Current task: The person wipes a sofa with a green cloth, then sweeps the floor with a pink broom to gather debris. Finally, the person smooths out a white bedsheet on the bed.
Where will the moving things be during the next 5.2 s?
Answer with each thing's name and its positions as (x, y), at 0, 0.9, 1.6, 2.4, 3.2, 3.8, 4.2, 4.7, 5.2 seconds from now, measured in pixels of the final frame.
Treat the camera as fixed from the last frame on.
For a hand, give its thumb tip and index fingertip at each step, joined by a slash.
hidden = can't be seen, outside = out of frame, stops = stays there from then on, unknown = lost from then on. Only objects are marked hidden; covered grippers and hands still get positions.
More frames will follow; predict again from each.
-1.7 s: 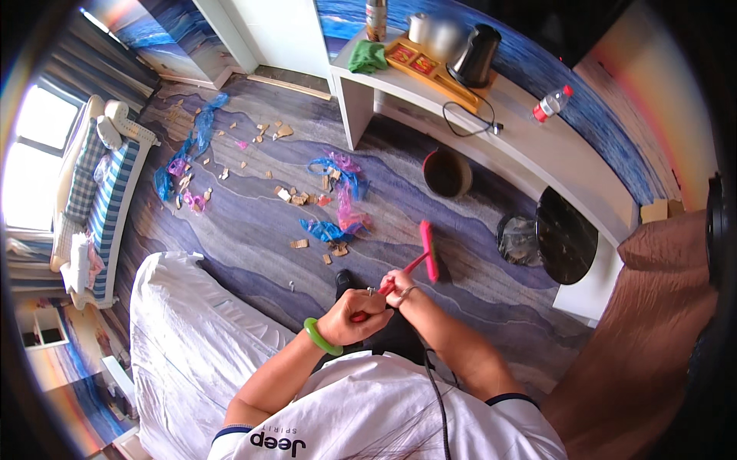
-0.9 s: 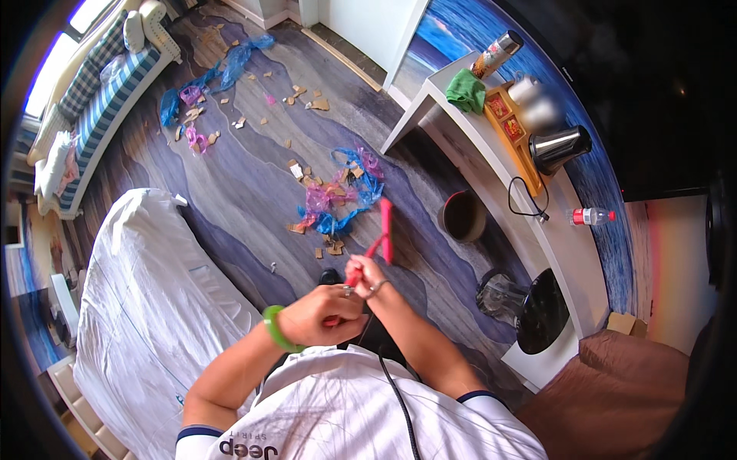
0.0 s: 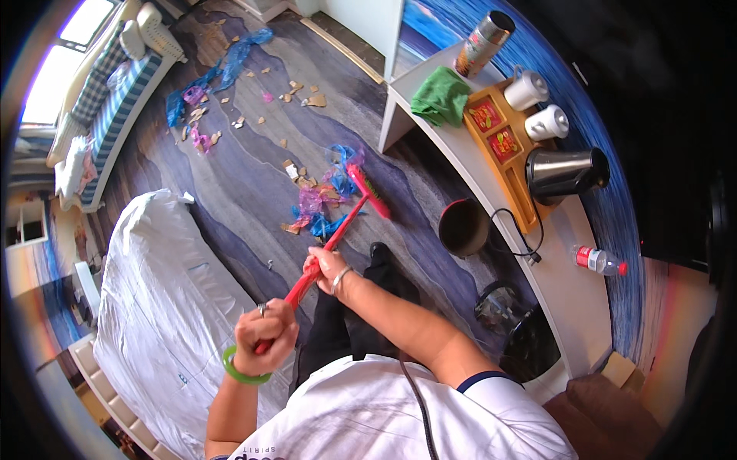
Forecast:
pink broom: (350, 216) (304, 267) (278, 193) (255, 330) (239, 296) (208, 335) (187, 332) (163, 297) (142, 249)
left hand: (294, 325)/(267, 341) (276, 354)/(265, 358) (275, 270)/(272, 289) (258, 353)/(263, 378) (225, 317)/(241, 335) (208, 346)/(215, 368) (195, 380)/(203, 401) (170, 361)/(178, 375) (123, 272)/(125, 289)
right hand: (309, 248)/(315, 254) (320, 268)/(329, 273) (310, 205)/(321, 204) (294, 326)/(298, 319) (278, 284)/(279, 280) (241, 320)/(245, 315) (225, 312)/(229, 306) (207, 283)/(206, 281) (181, 249)/(184, 242)

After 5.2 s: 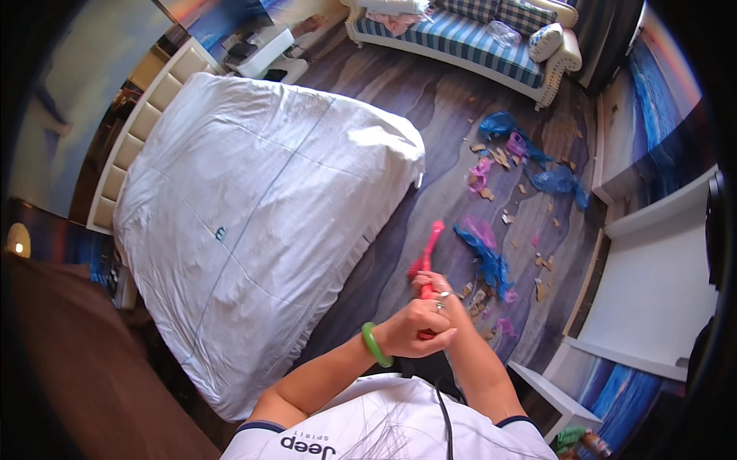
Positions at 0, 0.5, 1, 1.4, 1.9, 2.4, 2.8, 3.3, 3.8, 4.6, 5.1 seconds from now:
pink broom: (427, 255) (552, 279) (533, 271) (501, 267) (569, 204) (558, 276) (619, 276) (614, 242) (601, 232) (631, 233) (642, 228)
left hand: (450, 333)/(423, 334) (515, 306)/(488, 286) (532, 244)/(519, 231) (499, 195)/(489, 176) (538, 149)/(535, 127) (567, 235)/(563, 225) (627, 242)/(628, 231) (625, 218)/(623, 207) (621, 197)/(615, 185) (653, 216)/(647, 203) (662, 214)/(656, 211)
right hand: (416, 270)/(427, 276) (499, 285)/(495, 291) (506, 261)/(502, 266) (468, 252)/(465, 254) (533, 194)/(527, 197) (520, 256)/(519, 257) (585, 253)/(580, 255) (579, 218)/(577, 220) (561, 217)/(561, 222) (598, 236)/(599, 245) (612, 248)/(616, 253)

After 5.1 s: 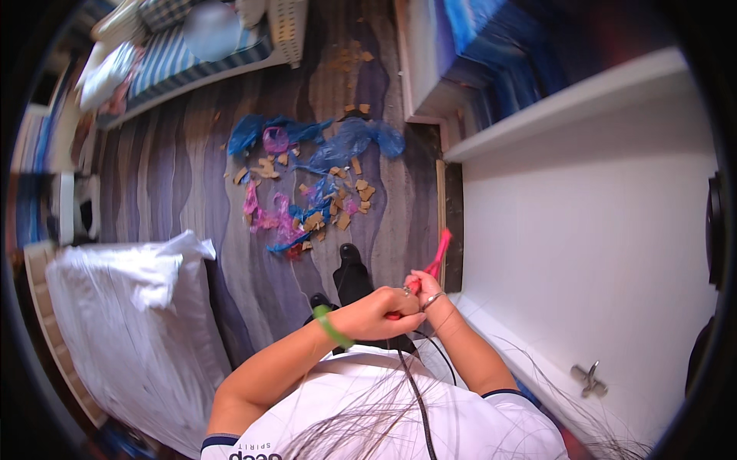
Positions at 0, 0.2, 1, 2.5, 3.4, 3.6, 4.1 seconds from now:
pink broom: (434, 264) (404, 250) (291, 359) (319, 252) (328, 204) (338, 254) (354, 249)
left hand: (421, 321)/(399, 322) (408, 318)/(388, 323) (374, 441)/(369, 444) (383, 120)/(387, 134) (461, 158)/(456, 182) (511, 221)/(498, 239) (459, 182)/(456, 189)
right hand: (410, 269)/(417, 276) (391, 261)/(401, 265) (312, 304)/(324, 303) (335, 202)/(338, 195) (352, 167)/(362, 159) (366, 202)/(376, 194) (373, 198)/(379, 191)

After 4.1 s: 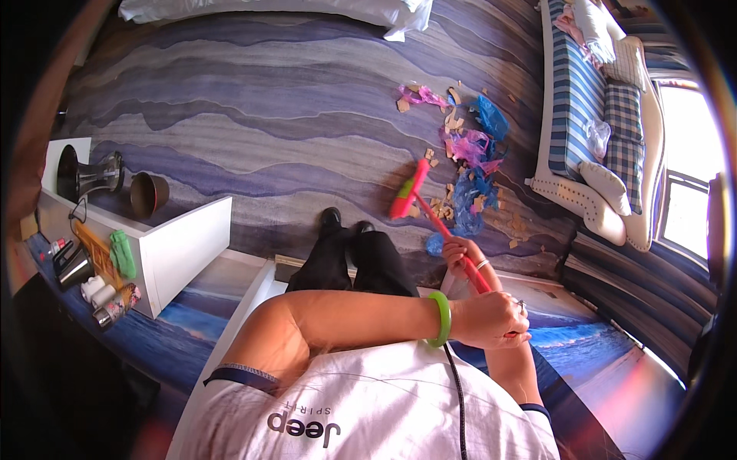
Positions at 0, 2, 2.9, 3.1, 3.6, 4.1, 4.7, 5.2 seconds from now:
pink broom: (428, 212) (547, 43) (554, 28) (573, 49) (579, 77) (554, 38) (526, 19) (580, 49)
left hand: (524, 336)/(511, 332) (631, 129)/(622, 122) (614, 88)/(606, 81) (638, 102)/(626, 92) (630, 136)/(624, 131) (613, 117)/(604, 113) (613, 58)/(601, 56) (620, 48)/(610, 34)
right hand: (450, 235)/(458, 244) (537, 79)/(545, 89) (548, 58)/(551, 62) (564, 77)/(567, 82) (572, 108)/(571, 107) (549, 73)/(548, 72) (521, 63)/(521, 61) (552, 72)/(553, 72)

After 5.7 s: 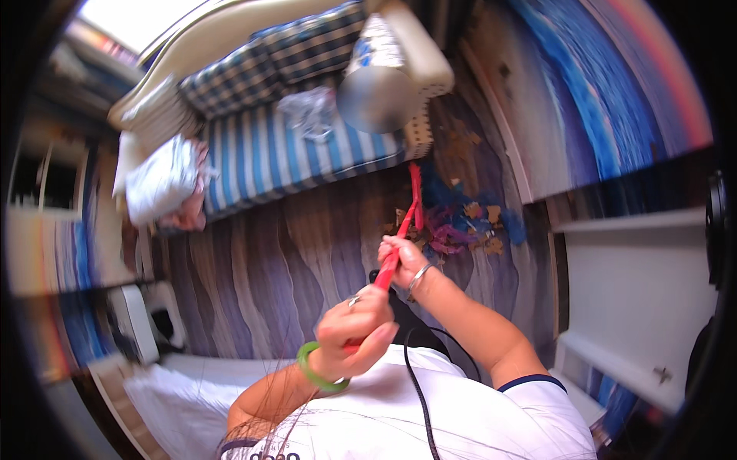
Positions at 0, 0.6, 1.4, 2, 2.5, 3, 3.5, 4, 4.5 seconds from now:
pink broom: (407, 223) (466, 316) (467, 191) (520, 199) (567, 192) (566, 239) (563, 219) (565, 160) (578, 231)
light blue plastic bag: (497, 221) (497, 221) (497, 221) (497, 221) (497, 221) (497, 221) (496, 153) (496, 145) (487, 138)
left hand: (394, 330)/(379, 341) (472, 293)/(457, 281) (462, 138)/(452, 118) (520, 144)/(504, 127) (588, 164)/(582, 158) (582, 203)/(575, 206) (577, 162)/(569, 164) (577, 156)/(573, 150) (596, 204)/(587, 203)
right hand: (385, 237)/(390, 244) (434, 301)/(435, 305) (435, 195)/(431, 200) (484, 205)/(479, 210) (524, 175)/(521, 175) (524, 224)/(524, 228) (511, 197)/(508, 200) (516, 154)/(512, 159) (532, 231)/(534, 235)

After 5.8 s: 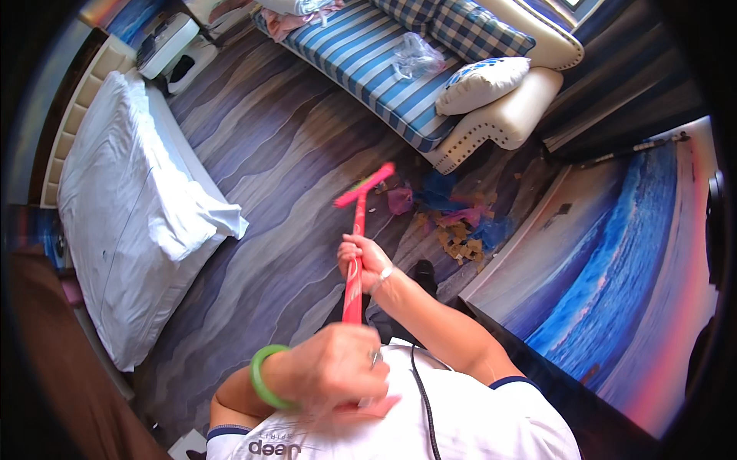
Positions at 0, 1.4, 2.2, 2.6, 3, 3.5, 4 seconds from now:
pink broom: (359, 219) (475, 208) (485, 227) (485, 245) (476, 268) (495, 250) (536, 195)
deep blue plastic bag: (436, 191) (458, 194) (480, 203) (480, 203) (516, 216) (515, 188) (515, 188)
left hand: (390, 386)/(348, 385) (553, 268)/(548, 275) (582, 303)/(568, 309) (593, 300)/(578, 305) (582, 340)/(569, 341) (572, 351)/(558, 353) (604, 280)/(592, 283)
right hand: (345, 232)/(356, 243) (465, 218)/(473, 227) (480, 240)/(491, 247) (498, 247)/(501, 253) (491, 261)/(498, 268) (510, 249)/(517, 257) (533, 208)/(538, 216)

